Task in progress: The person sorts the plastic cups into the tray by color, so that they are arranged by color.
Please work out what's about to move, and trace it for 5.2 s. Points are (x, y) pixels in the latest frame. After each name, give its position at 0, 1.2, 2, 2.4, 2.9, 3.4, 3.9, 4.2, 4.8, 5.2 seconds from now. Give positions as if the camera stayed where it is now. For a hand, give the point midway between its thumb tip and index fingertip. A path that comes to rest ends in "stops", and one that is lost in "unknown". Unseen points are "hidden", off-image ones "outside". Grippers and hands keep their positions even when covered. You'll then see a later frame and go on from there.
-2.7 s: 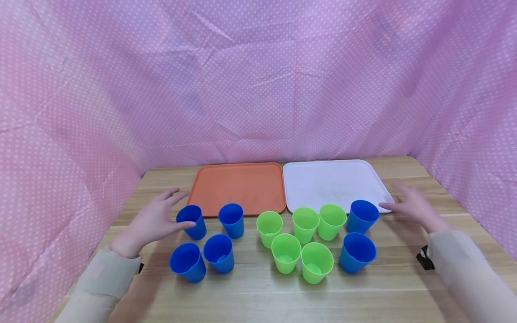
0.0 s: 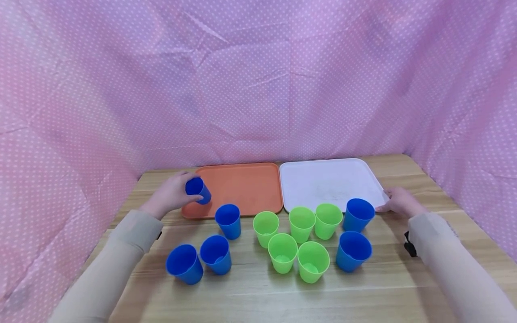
blue plastic cup: (198, 190) (204, 171) stops
left hand: (196, 187) (203, 167) (204, 169) (203, 167) (199, 167) (202, 169) (206, 172) (212, 176) (226, 192) (230, 205)

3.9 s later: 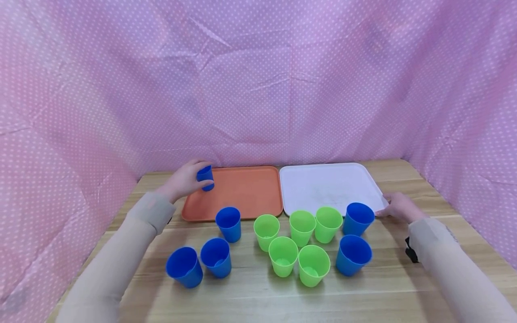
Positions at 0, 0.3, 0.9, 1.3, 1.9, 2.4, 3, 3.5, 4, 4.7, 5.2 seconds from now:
blue plastic cup: (229, 224) (229, 224) (229, 224) (229, 224) (229, 224) (228, 223) (229, 223) (230, 221) (230, 215) (232, 200) (233, 186)
left hand: (207, 173) (213, 178) (227, 193) (230, 206) (229, 213) (229, 219) (230, 221) (231, 219) (231, 212) (231, 196) (231, 185)

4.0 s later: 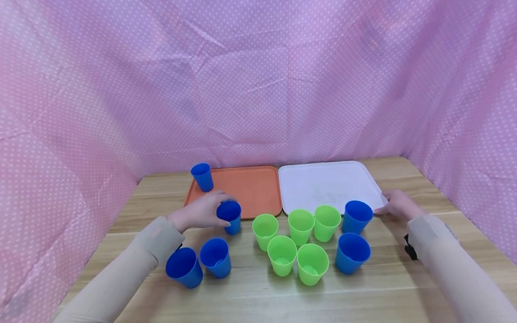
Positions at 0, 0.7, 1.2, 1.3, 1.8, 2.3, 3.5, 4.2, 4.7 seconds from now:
blue plastic cup: (229, 217) (231, 202) (232, 188) (232, 185) (232, 179) (232, 179) (236, 175) stops
left hand: (230, 214) (230, 198) (230, 186) (229, 184) (230, 177) (230, 175) (225, 169) stops

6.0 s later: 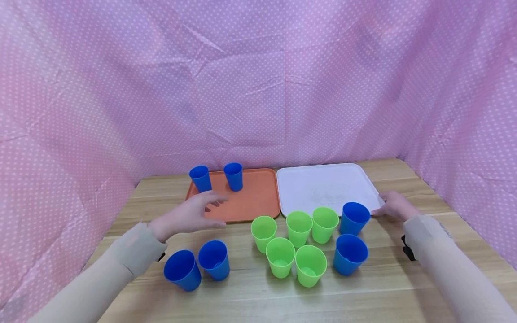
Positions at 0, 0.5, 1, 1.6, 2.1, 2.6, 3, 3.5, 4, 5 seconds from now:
blue plastic cup: (214, 259) (214, 259) (214, 259) (214, 259) (215, 261) (215, 262) (215, 262) (217, 258) (218, 224) (249, 174)
left hand: (224, 214) (219, 231) (222, 241) (221, 253) (220, 263) (219, 265) (220, 265) (221, 260) (222, 226) (250, 170)

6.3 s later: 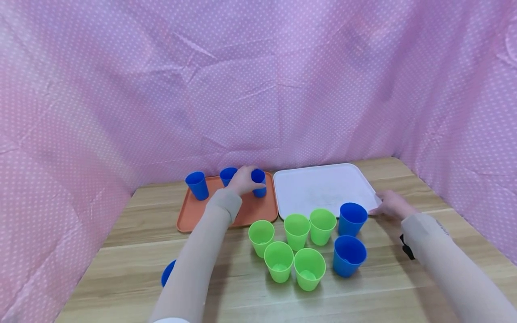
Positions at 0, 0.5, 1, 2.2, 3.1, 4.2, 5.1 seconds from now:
left hand: (260, 177) (262, 176) (262, 174) (258, 164) (248, 171) (205, 216) (190, 261)

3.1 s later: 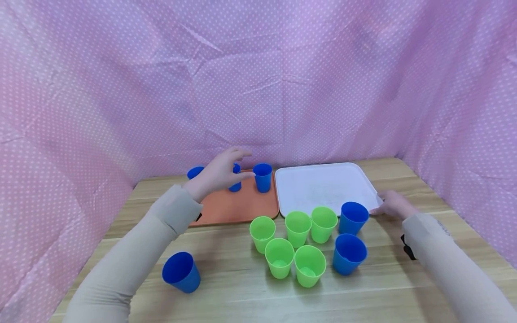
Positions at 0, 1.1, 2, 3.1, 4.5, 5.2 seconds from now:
blue plastic cup: (182, 272) (182, 272) (182, 272) (185, 274) (190, 207) (195, 196)
left hand: (251, 165) (207, 208) (190, 251) (188, 277) (190, 209) (193, 195)

